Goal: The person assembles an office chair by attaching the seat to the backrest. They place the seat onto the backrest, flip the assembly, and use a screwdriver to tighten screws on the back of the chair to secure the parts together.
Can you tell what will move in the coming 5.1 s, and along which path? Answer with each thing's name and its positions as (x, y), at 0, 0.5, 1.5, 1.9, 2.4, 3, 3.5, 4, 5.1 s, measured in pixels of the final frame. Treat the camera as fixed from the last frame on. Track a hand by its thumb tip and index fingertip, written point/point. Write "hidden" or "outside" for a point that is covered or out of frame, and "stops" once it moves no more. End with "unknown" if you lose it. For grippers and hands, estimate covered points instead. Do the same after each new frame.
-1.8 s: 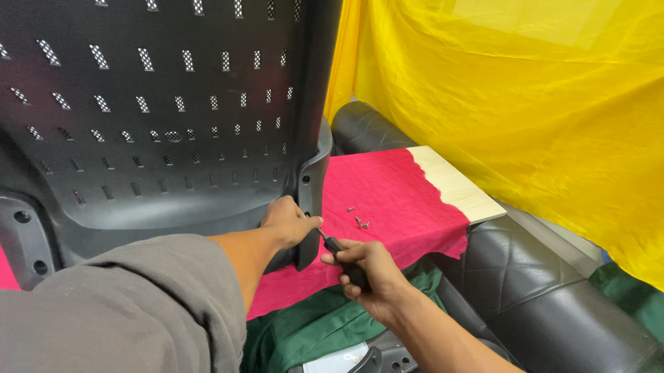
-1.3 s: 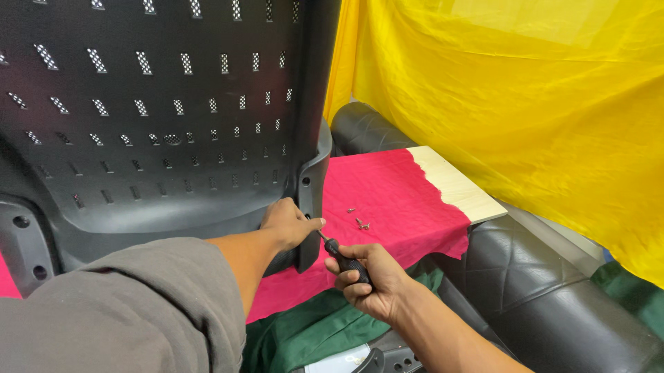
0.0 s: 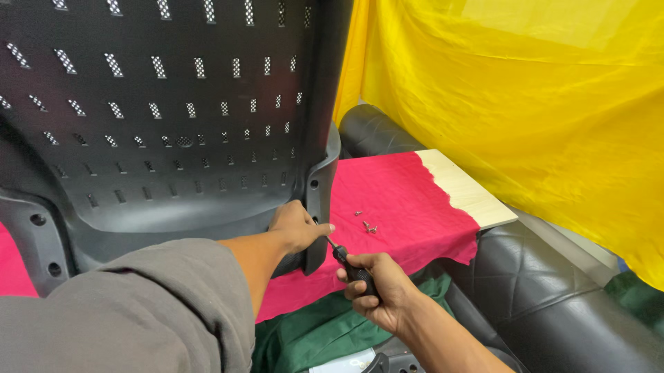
right hand: (350, 256)/(349, 269) (341, 270)/(339, 258) (345, 272)/(344, 249) (353, 258)/(345, 266) (341, 270)/(345, 248) (348, 262)/(344, 272) (344, 278)/(349, 266) (358, 258)/(352, 258) (349, 268)/(342, 257)

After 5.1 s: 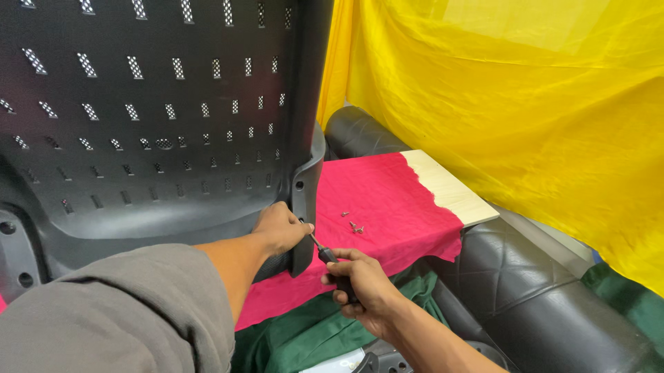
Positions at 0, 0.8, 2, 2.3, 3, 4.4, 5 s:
right hand: (332, 267)/(326, 256) (332, 259)/(323, 255) (337, 255)/(325, 254) (325, 263)/(326, 256) (336, 252)/(325, 263) (338, 254)/(330, 254) (331, 262)/(325, 267)

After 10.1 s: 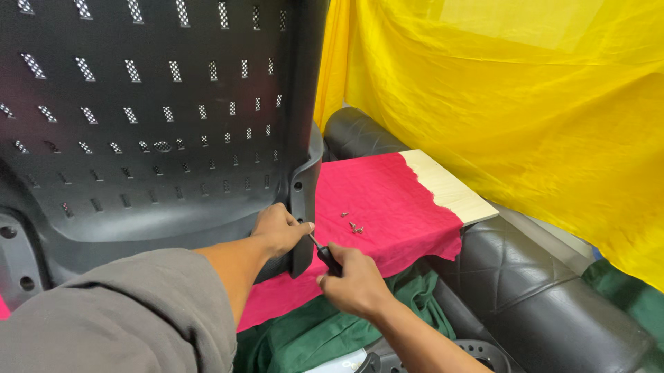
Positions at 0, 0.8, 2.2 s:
right hand: (329, 268)/(327, 258) (327, 275)/(325, 262) (341, 247)/(335, 258)

